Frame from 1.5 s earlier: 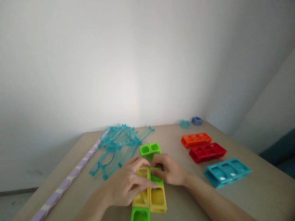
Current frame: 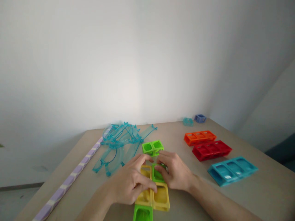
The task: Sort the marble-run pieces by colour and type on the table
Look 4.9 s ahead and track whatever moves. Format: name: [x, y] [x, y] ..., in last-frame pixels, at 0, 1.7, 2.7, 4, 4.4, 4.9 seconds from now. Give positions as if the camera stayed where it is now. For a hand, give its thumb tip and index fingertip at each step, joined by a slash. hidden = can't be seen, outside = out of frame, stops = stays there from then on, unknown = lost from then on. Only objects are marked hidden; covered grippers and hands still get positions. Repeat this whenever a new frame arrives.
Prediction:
green cube block: [143, 214] [154, 198] [133, 153] [145, 157] [138, 155] [137, 156]
green cube block: [159, 174] [182, 204] [159, 155] [160, 157] [154, 153] [154, 156]
left hand: [148, 186]/[160, 193] [148, 186]/[157, 192] [133, 156]/[133, 143] [146, 162]/[142, 144] [140, 155]/[140, 147] [141, 156]/[139, 149]
right hand: [158, 166]/[160, 170] [187, 203]/[168, 205] [162, 149]/[157, 152] [156, 155]/[153, 148] [156, 168]/[156, 142] [156, 167]/[156, 147]

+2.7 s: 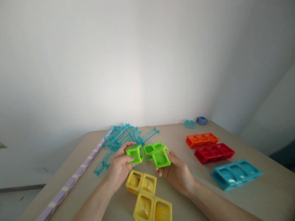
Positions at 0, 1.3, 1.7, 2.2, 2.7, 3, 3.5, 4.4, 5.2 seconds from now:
green cube block: [135, 155] [147, 160] [140, 158] [139, 158] [141, 156] [142, 156] [153, 168] [148, 165] [133, 155]
green cube block: [161, 158] [162, 159] [156, 155] [156, 158] [156, 157] [158, 156] [162, 154] [162, 157] [140, 142]
left hand: [134, 158]/[135, 145] [148, 164]/[144, 146] [142, 158]/[141, 149] [143, 159]/[141, 151] [134, 147]/[141, 152] [133, 149]/[140, 153] [151, 170]/[152, 174] [143, 166]/[149, 158] [136, 148]/[134, 149]
right hand: [164, 152]/[158, 154] [158, 158]/[155, 150] [158, 171]/[158, 144] [158, 170]/[158, 149] [159, 165]/[158, 148] [162, 161]/[157, 149] [157, 173]/[152, 167] [154, 171]/[149, 167] [164, 153]/[160, 149]

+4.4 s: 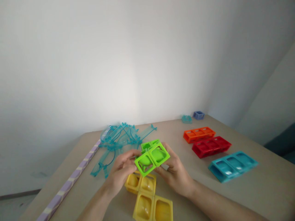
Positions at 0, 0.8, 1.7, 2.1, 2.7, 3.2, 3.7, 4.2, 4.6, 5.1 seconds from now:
green cube block: [145, 164] [129, 154] [126, 158] [137, 171] [134, 162] [139, 152] [140, 155] [140, 154] [143, 157] [135, 160]
green cube block: [159, 155] [136, 140] [134, 144] [154, 165] [151, 163] [155, 153] [155, 155] [156, 154] [158, 155] [151, 157]
left hand: [139, 165]/[145, 156] [132, 147]/[130, 148] [129, 149]/[126, 150] [146, 173]/[140, 160] [135, 149]/[134, 148] [134, 148]/[136, 143] [135, 148]/[140, 150] [140, 157]/[137, 141] [141, 163]/[142, 148] [146, 166]/[142, 150]
right hand: [151, 170]/[146, 166] [161, 149]/[157, 146] [160, 152]/[156, 148] [158, 169]/[150, 150] [153, 177]/[150, 152] [156, 165]/[155, 143] [155, 155]/[153, 150] [157, 149]/[154, 151] [158, 149]/[154, 153] [153, 168]/[149, 154]

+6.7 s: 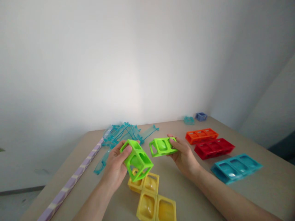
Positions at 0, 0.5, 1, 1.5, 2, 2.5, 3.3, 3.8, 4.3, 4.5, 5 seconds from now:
green double block: [163, 147] [179, 182] [170, 184] [169, 184] [166, 185] [160, 166] [149, 166] [147, 166] [161, 152] [162, 152] [164, 160]
green cube block: [132, 152] [139, 164] [143, 168] [144, 169] [145, 171] [139, 160] [136, 156] [132, 154] [149, 139] [148, 139] [145, 148]
green cube block: [140, 166] [134, 186] [143, 194] [144, 196] [146, 199] [144, 181] [150, 149] [147, 147] [145, 153] [144, 154] [145, 168]
left hand: [132, 147]/[131, 146] [141, 153]/[144, 157] [147, 158]/[146, 168] [148, 160]/[145, 171] [149, 162]/[147, 172] [139, 152]/[135, 160] [149, 162]/[138, 143] [143, 157]/[135, 140] [143, 158]/[144, 140] [146, 162]/[142, 140] [153, 185]/[140, 151]
right hand: [170, 139]/[169, 136] [167, 156]/[160, 146] [161, 160]/[156, 152] [159, 161]/[154, 152] [158, 162]/[153, 153] [161, 158]/[154, 144] [156, 162]/[158, 148] [158, 160]/[153, 150] [169, 153]/[168, 134] [157, 179]/[167, 134] [158, 184]/[163, 140]

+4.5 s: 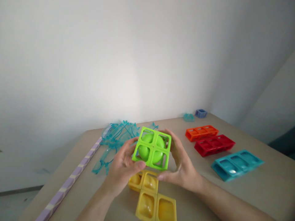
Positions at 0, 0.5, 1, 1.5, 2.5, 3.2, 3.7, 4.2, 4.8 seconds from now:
green double block: [160, 151] [163, 160] [161, 165] [160, 167] [156, 153] [163, 139] [177, 129] [170, 131] [173, 119]
green cube block: [147, 137] [144, 146] [140, 152] [140, 154] [138, 146] [150, 134] [166, 123] [165, 123] [169, 116]
green cube block: [143, 153] [144, 167] [141, 173] [139, 176] [139, 164] [153, 147] [166, 131] [167, 128] [177, 115]
left hand: [145, 161]/[141, 138] [152, 184]/[139, 149] [151, 190]/[148, 150] [149, 189]/[142, 143] [141, 155]/[131, 135] [137, 152]/[130, 135] [135, 151]/[131, 138] [135, 152]/[133, 140] [137, 152]/[135, 141]
right hand: [157, 178]/[167, 132] [158, 183]/[163, 138] [159, 189]/[159, 140] [158, 191]/[158, 142] [159, 173]/[163, 136] [165, 143]/[169, 133] [172, 134]/[183, 132] [170, 141]/[173, 138] [166, 135]/[167, 127]

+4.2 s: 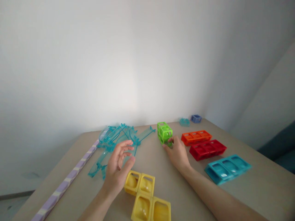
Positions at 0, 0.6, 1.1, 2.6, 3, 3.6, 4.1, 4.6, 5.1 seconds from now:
green double block: [166, 135] [170, 124] [169, 123] [171, 126] stops
green cube block: [162, 127] [166, 121] stops
green cube block: [164, 132] [173, 120] [173, 119] [175, 120] stops
yellow zigzag block cluster: [145, 194] [145, 194] [145, 194] [145, 194] [145, 194] [145, 194] [143, 194] [154, 176] [138, 163]
left hand: [132, 155]/[131, 144] [134, 155]/[132, 145] [135, 156]/[133, 145] [132, 156]/[132, 147] [132, 155]/[132, 147] [130, 152]/[133, 151] [137, 157]/[140, 160] [134, 150]/[135, 161] [138, 156]/[140, 145]
right hand: [166, 144]/[169, 142] [163, 139]/[164, 131] [159, 136]/[162, 126] [183, 121]/[183, 118] unknown

